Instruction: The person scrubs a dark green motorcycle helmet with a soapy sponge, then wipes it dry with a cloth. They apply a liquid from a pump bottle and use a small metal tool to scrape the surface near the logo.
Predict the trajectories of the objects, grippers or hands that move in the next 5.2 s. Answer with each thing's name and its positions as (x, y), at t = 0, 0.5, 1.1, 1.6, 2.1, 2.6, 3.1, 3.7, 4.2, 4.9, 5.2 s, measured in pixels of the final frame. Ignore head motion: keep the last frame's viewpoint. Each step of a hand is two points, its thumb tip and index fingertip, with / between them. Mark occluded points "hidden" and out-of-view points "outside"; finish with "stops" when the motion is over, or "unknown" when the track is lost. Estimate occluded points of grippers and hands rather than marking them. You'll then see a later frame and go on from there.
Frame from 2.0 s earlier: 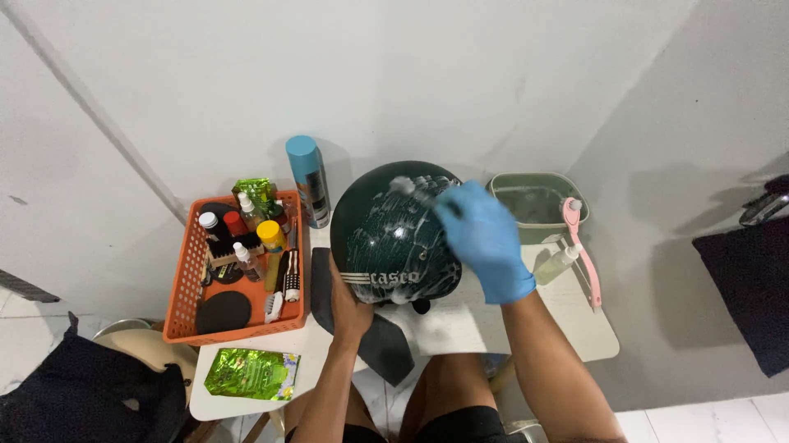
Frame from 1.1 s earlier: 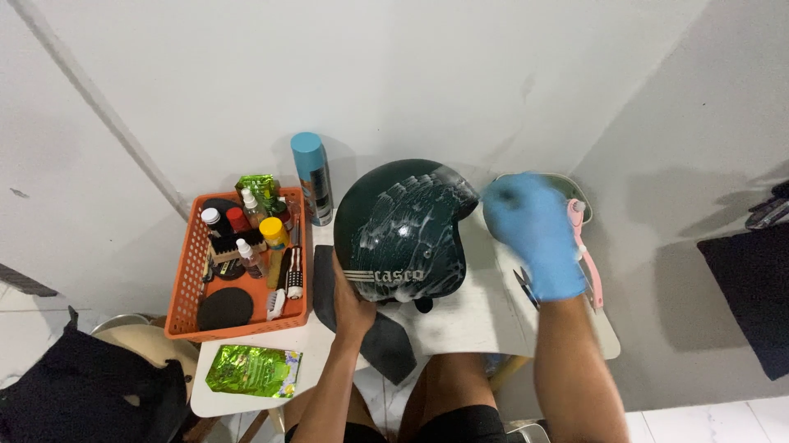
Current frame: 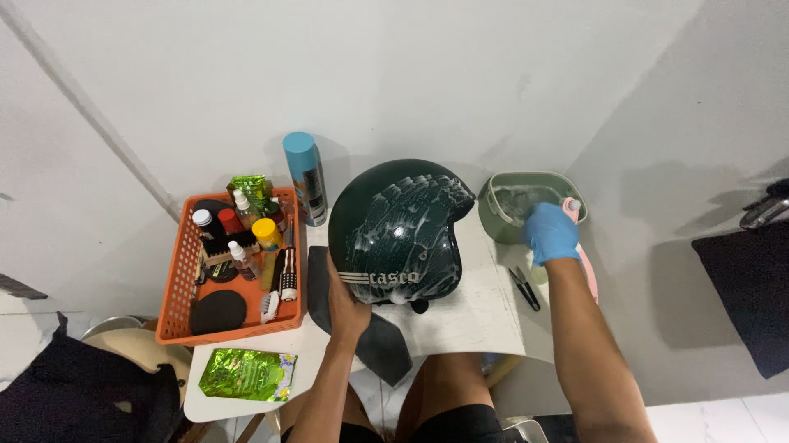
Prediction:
small soapy paintbrush: (523, 210) (457, 225) (470, 204) (448, 258) (449, 237) (465, 201) (448, 202) (423, 203) (387, 254) (373, 286) (380, 283)
right hand: (539, 225)/(533, 226) (477, 245)/(475, 233) (486, 226)/(483, 215) (476, 268)/(466, 265) (473, 253)/(468, 245) (474, 220)/(474, 209) (464, 216)/(461, 209) (436, 216)/(431, 209) (408, 264)/(402, 259) (402, 286)/(380, 268) (400, 301)/(403, 284)

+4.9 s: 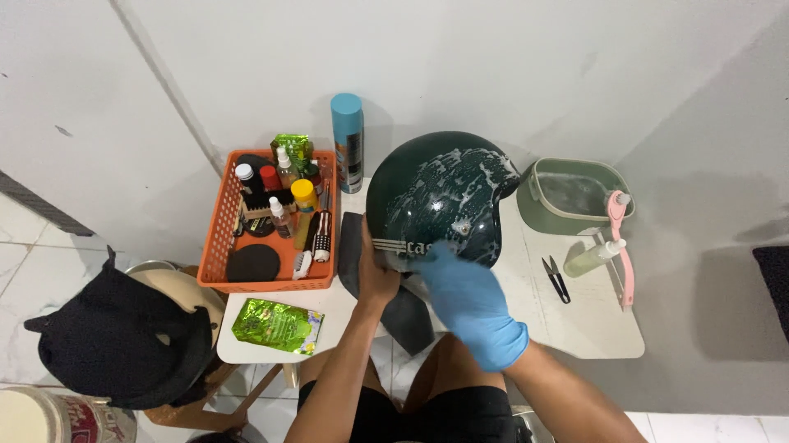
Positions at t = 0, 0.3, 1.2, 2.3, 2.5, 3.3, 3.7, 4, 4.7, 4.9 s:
small soapy paintbrush: (407, 261) (414, 259) (460, 269) (491, 258) (479, 266) (491, 224) (498, 217) (513, 196) (487, 193) (458, 221)
right hand: (436, 264)/(415, 243) (433, 279)/(436, 263) (481, 289)/(480, 282) (519, 273)/(519, 267) (521, 276)/(512, 274) (521, 236)/(519, 226) (516, 231)/(521, 220) (529, 219)/(532, 211) (503, 209)/(504, 203) (480, 228)/(478, 222)

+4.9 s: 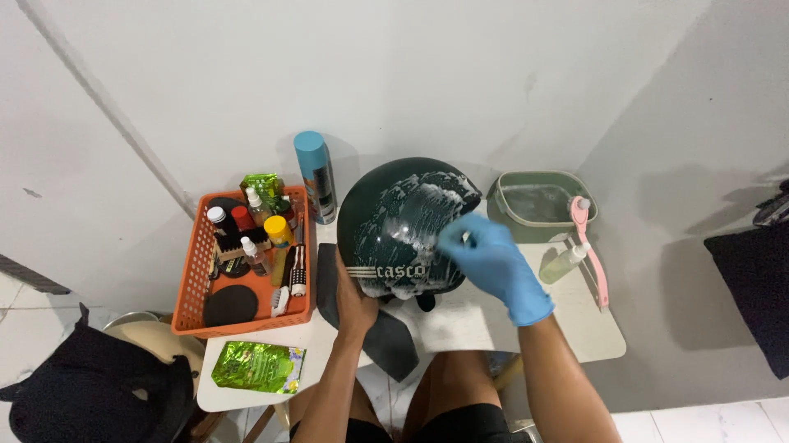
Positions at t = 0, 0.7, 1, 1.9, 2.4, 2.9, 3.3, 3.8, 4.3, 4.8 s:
small soapy paintbrush: (422, 237) (405, 237) (404, 238) (448, 258) (454, 275) (446, 274) (439, 282) (417, 289) (414, 281) (410, 265)
right hand: (443, 242)/(441, 237) (423, 244)/(421, 238) (430, 244)/(425, 241) (466, 275)/(466, 268) (476, 289)/(477, 299) (459, 295)/(458, 292) (453, 295)/(455, 293) (433, 287)/(431, 280) (428, 275)/(426, 270) (432, 277)/(425, 270)

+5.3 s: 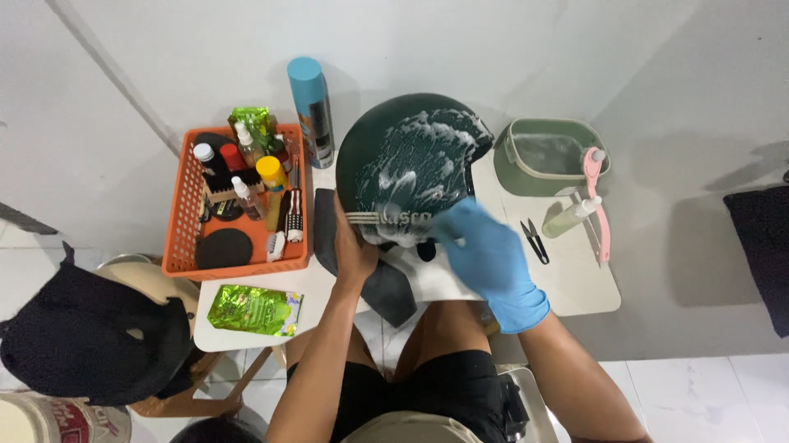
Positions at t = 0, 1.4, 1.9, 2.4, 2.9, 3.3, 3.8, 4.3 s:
small soapy paintbrush: (414, 224) (424, 171) (442, 158) (486, 166) (484, 167) (476, 165) (451, 155) (426, 159)
right hand: (434, 230)/(433, 223) (439, 186)/(441, 180) (460, 177)/(458, 170) (499, 186)/(499, 177) (500, 182)/(502, 172) (493, 179)/(493, 168) (471, 163)/(471, 154) (445, 170)/(440, 161)

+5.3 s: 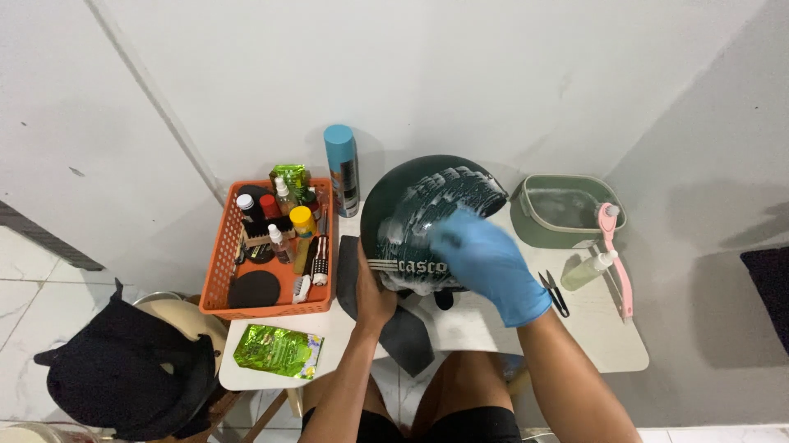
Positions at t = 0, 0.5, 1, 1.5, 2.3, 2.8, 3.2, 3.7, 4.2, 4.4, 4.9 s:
small soapy paintbrush: (414, 237) (408, 252) (424, 266) (474, 244) (558, 208) (540, 200) (551, 222) (473, 255) (463, 274) (463, 295) (473, 298)
left hand: (388, 282)/(358, 233) (397, 279)/(359, 236) (390, 277)/(358, 238) (387, 281)/(357, 241) (392, 267)/(353, 233) (388, 265)/(351, 232) (392, 277)/(356, 235) (393, 271)/(356, 234) (389, 272)/(354, 234) (393, 269)/(358, 233) (399, 272)/(359, 231)
right hand: (434, 239)/(430, 237) (426, 256)/(424, 254) (448, 272)/(444, 267) (489, 261)/(485, 252) (570, 223)/(569, 216) (557, 213)/(554, 215) (558, 236)/(555, 227) (501, 271)/(490, 261) (488, 290)/(484, 288) (489, 307)/(482, 302) (497, 318)/(491, 315)

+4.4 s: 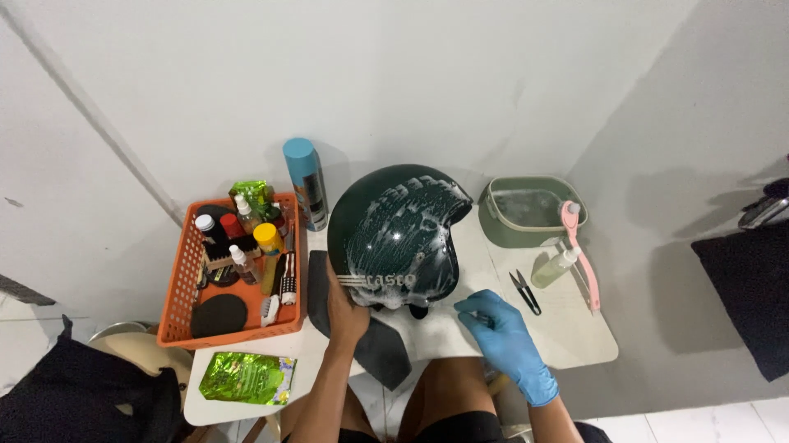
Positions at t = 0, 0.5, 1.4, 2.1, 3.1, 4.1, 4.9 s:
small soapy paintbrush: (436, 305) (446, 307) (447, 220) (435, 219) (389, 257) (381, 302) (446, 312)
right hand: (462, 316)/(455, 311) (471, 325)/(465, 323) (467, 237)/(465, 226) (456, 231)/(453, 220) (405, 261)/(398, 260) (415, 319)/(407, 315) (452, 339)/(448, 340)

